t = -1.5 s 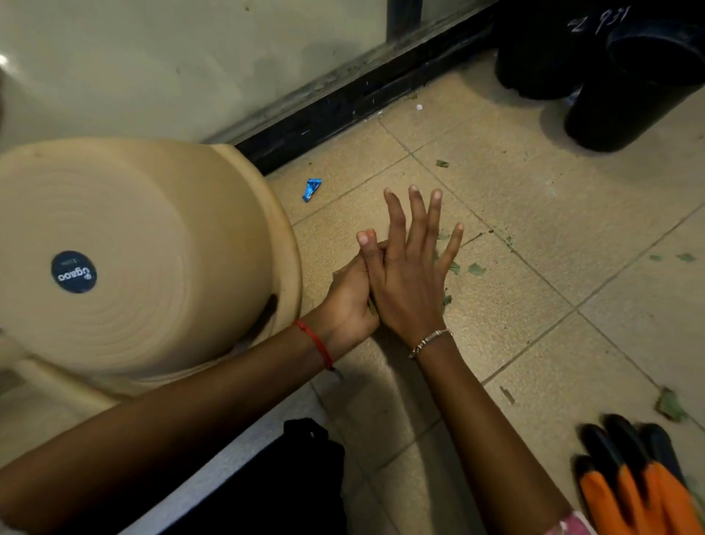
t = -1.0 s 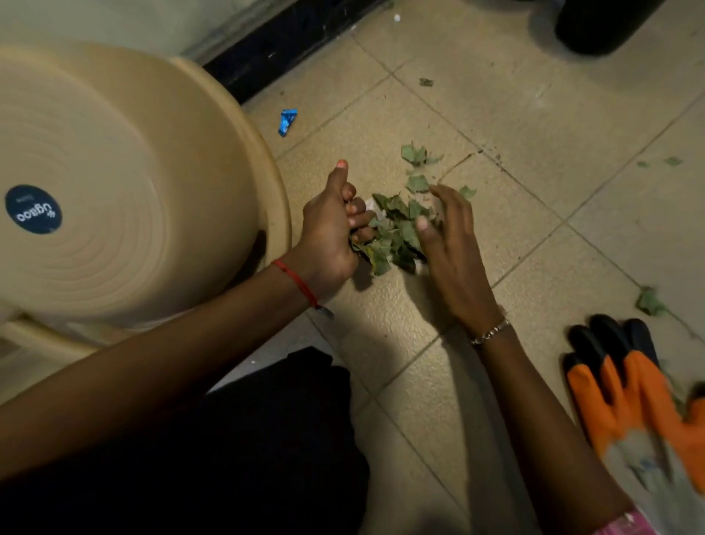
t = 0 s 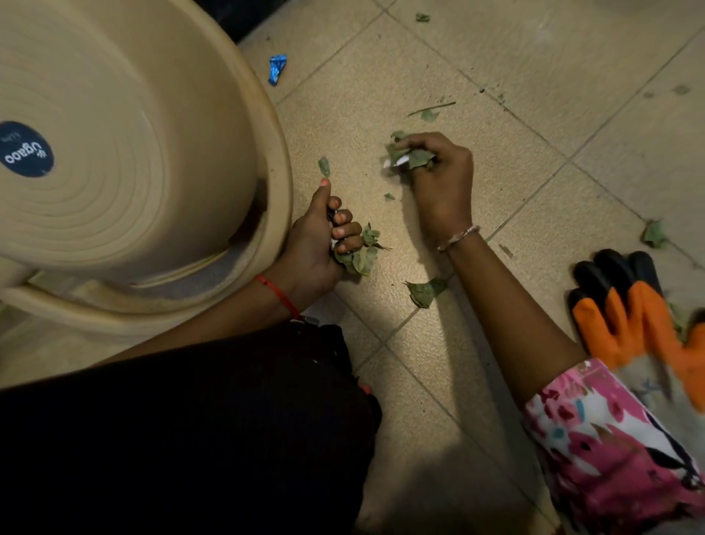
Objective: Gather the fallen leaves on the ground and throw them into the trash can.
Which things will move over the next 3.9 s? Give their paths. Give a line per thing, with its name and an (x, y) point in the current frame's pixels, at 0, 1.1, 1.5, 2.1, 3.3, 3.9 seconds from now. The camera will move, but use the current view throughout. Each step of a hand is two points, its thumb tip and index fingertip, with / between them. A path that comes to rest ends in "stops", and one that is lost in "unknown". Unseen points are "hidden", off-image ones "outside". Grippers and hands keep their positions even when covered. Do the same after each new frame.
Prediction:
bunch of green leaves: (357, 249) (364, 189) (355, 189) (340, 188) (355, 169) (347, 178)
left hand: (328, 182)/(335, 207) (362, 162)/(401, 168) unknown
right hand: (405, 164)/(394, 149) (346, 170)/(371, 114) (331, 153)/(360, 115) (347, 223)/(368, 187) (365, 114)/(371, 62) (396, 97)/(386, 81)

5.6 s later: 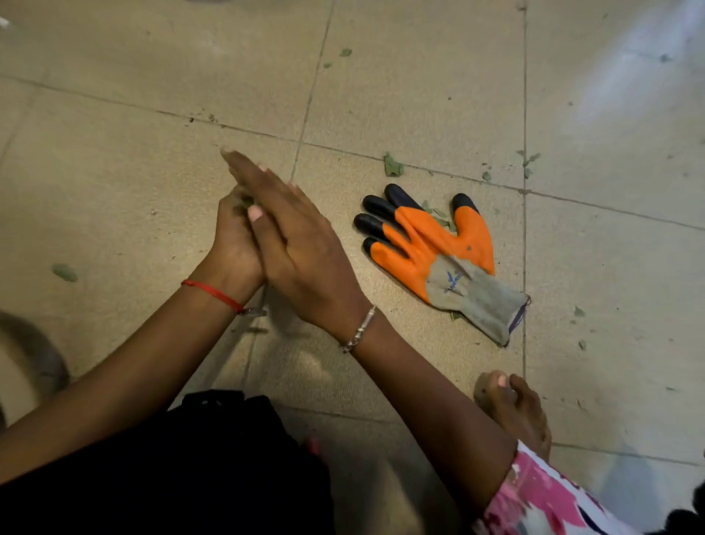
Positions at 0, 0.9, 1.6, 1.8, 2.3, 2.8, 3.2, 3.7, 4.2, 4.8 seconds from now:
bunch of green leaves: hidden (228, 212) (167, 235) (140, 239) (117, 248) (116, 238) (107, 244) (53, 226) (32, 224) (65, 275)
left hand: (259, 179)/(275, 162) (221, 166)/(222, 186) (164, 186)/(163, 209) (139, 190)/(138, 212) (124, 201)/(122, 223) (139, 188)/(154, 204) (133, 200)/(139, 217) (91, 199)/(87, 215) (42, 199)/(48, 223) (75, 239)/(74, 261)
right hand: (264, 205)/(244, 149) (345, 212)/(330, 203) (249, 236)/(292, 193) (206, 286)/(228, 219) (239, 285)/(224, 275) (153, 238)/(127, 230) (154, 258)/(130, 255) (115, 234)/(110, 222) (46, 142)/outside (45, 188)/(44, 200)

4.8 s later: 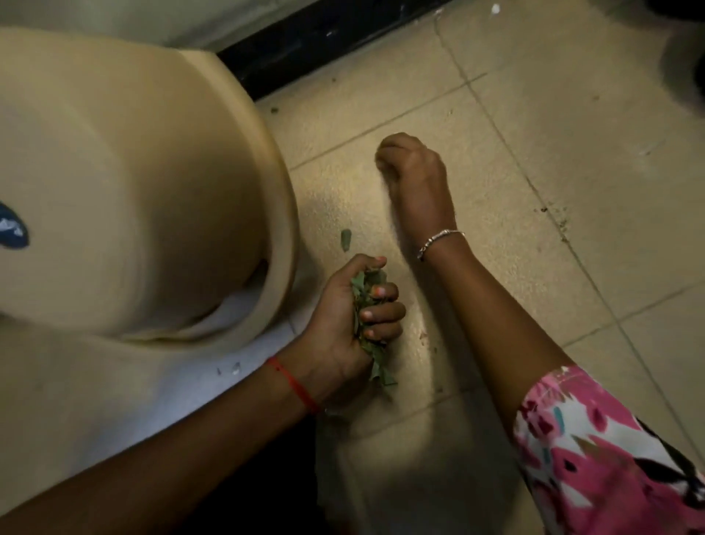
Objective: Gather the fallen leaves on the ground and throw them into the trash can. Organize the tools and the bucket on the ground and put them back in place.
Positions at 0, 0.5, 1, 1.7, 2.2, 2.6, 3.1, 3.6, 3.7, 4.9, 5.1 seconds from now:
bunch of green leaves: (367, 318) outside (292, 518) (243, 487) hidden outside hidden hidden hidden hidden hidden
left hand: (384, 259)/(373, 288) (362, 399)/(329, 473) (322, 420)/(295, 466) (270, 402)/(248, 435) unknown
right hand: (391, 166)/(381, 171) (453, 375)/(420, 358) (363, 255)/(354, 223) (308, 334)/(309, 320) unknown

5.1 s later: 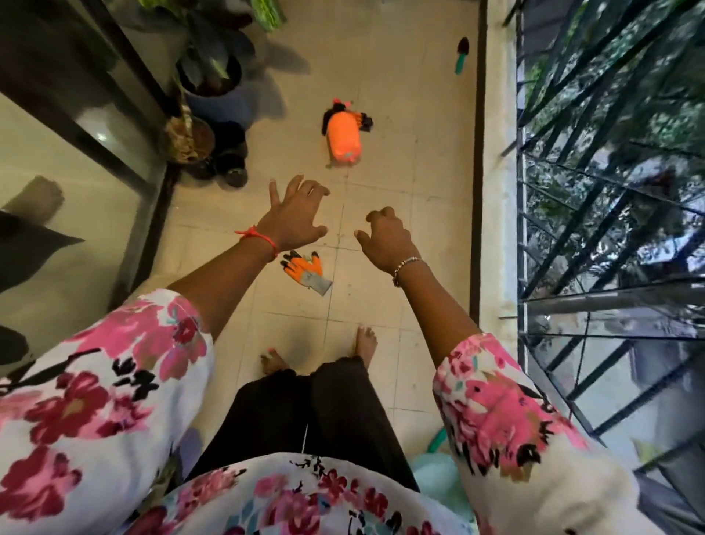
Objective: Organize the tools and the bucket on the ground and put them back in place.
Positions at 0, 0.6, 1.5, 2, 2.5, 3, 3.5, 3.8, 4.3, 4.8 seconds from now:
beige watering can: (154, 287) (154, 287) (159, 310) (158, 304) (228, 234) (378, 268) (453, 363) (462, 384) (447, 394) (385, 448)
left hand: (323, 226)/(325, 190) (235, 280)/(227, 260) (212, 361)/(187, 355) (244, 357)/(233, 354) (234, 262)/(219, 255) (354, 260)/(362, 261) (448, 346)/(454, 346) (457, 365)/(465, 368) (444, 374)/(451, 382) (393, 433)/(392, 439)
right hand: (357, 231)/(369, 221) (281, 247)/(287, 239) (179, 311)/(195, 306) (195, 302)/(194, 298) (241, 254)/(241, 253) (374, 266)/(373, 268) (455, 361)/(453, 359) (468, 384)/(461, 383) (450, 402)/(444, 398) (377, 445)/(382, 442)

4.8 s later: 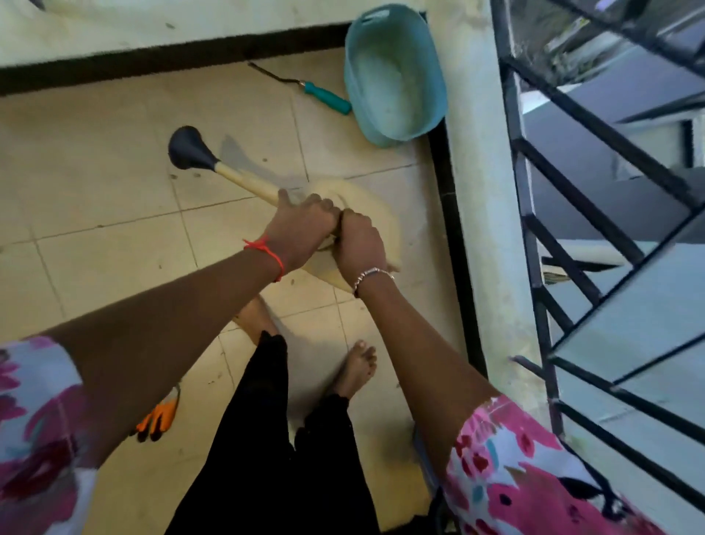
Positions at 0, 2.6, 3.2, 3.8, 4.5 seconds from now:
beige watering can: (342, 232) (441, 274) (388, 280) hidden hidden
left hand: (314, 215)/(329, 209) (370, 331)/(361, 335) (209, 159)/(210, 122) unknown
right hand: (345, 237)/(341, 225) (459, 263)/(476, 246) (260, 158)/(252, 110) unknown

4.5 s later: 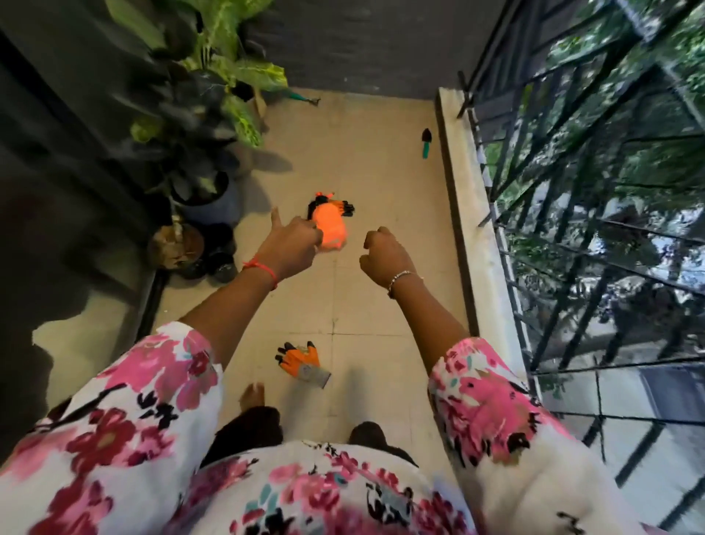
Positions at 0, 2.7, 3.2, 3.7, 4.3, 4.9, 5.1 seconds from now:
orange pump spray bottle: (328, 224) hidden (435, 53) (509, 37) (521, 202) (502, 355) (496, 384)

